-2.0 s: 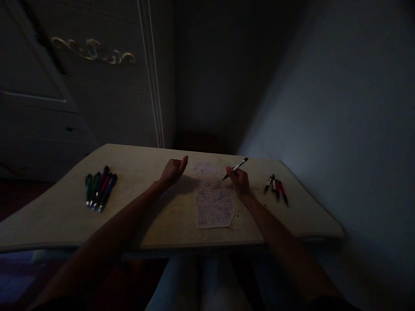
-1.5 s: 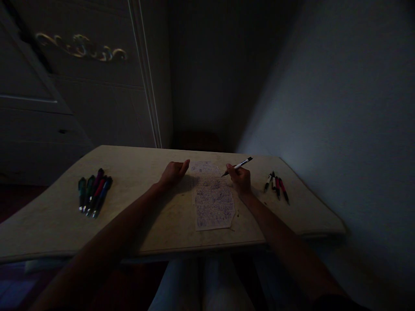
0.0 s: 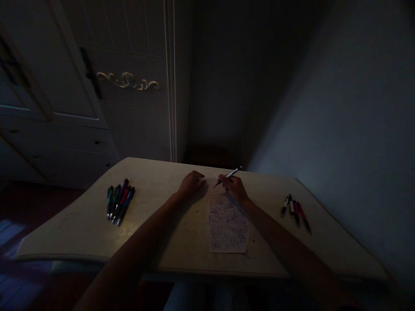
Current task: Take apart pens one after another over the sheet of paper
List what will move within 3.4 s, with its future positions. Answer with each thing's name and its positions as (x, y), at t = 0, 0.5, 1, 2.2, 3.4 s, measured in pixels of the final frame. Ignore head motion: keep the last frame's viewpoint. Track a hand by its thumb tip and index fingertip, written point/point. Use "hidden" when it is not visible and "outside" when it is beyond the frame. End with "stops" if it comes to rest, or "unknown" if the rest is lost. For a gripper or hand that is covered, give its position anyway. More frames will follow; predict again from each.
white pen with black ends: (229, 176) (225, 179) (224, 181) (228, 183) (223, 187)
left hand: (204, 180)/(204, 177) (208, 187)/(206, 183) (207, 186)/(206, 185) stops
right hand: (220, 175)/(218, 183) (216, 179)/(215, 187) (217, 181)/(215, 182) (217, 186)/(218, 185) (214, 191)/(213, 192)

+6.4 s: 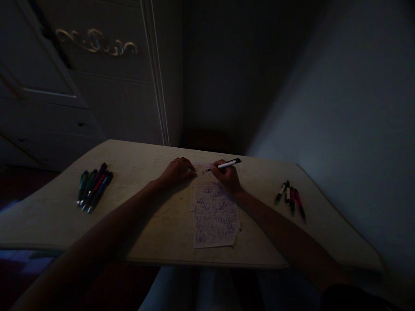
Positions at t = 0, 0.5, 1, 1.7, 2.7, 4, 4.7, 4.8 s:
white pen with black ends: (224, 166) (214, 174) (213, 174) (212, 173) (215, 170) stops
right hand: (211, 167)/(212, 170) (203, 177)/(202, 176) (200, 179)/(201, 178) (201, 176)/(201, 179) (205, 173)/(205, 176) stops

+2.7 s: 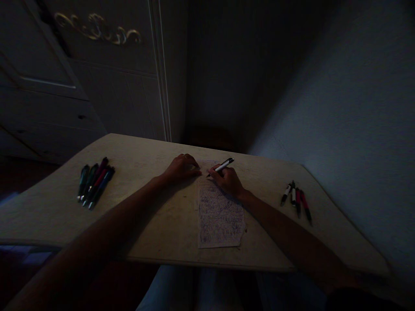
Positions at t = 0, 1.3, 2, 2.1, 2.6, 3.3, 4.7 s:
right hand: (210, 170)/(209, 174) (213, 168)/(214, 174) (211, 170)/(211, 175) (211, 170)/(212, 175) (214, 167)/(215, 173) (214, 164)/(221, 176) (215, 168)/(212, 163)

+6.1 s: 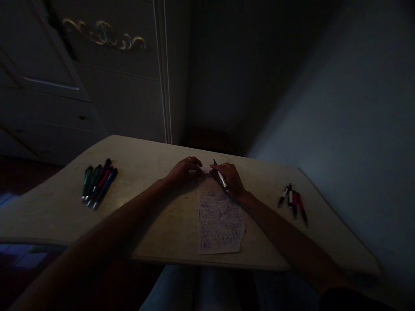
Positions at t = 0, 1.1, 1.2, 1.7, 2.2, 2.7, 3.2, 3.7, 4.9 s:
scribbled sheet of paper: (219, 214) (218, 217) (218, 217) (215, 219) stops
right hand: (212, 174)/(208, 165) (216, 170)/(214, 166) (216, 170)/(214, 166) (217, 170)/(215, 165) (218, 171)/(216, 163) (220, 169)/(218, 164) (217, 171)/(213, 165) (215, 172)/(213, 168) (207, 184)/(207, 184)

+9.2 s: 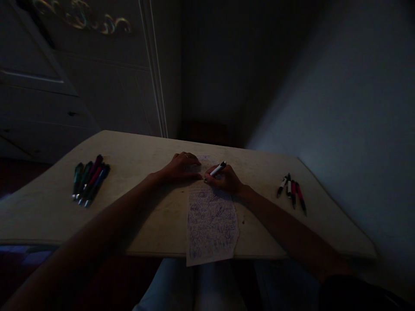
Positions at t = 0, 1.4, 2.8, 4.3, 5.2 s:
white pen with black ends: (215, 172) (217, 168) (220, 164) (233, 153) (225, 164)
left hand: (200, 176)/(202, 167) (199, 176)/(201, 166) (200, 176)/(201, 166) (199, 171)/(200, 168) (188, 148)/(181, 132)
right hand: (206, 177)/(207, 181) (207, 174)/(208, 178) (212, 173)/(214, 177) (228, 156)/(232, 164) (223, 160)/(219, 154)

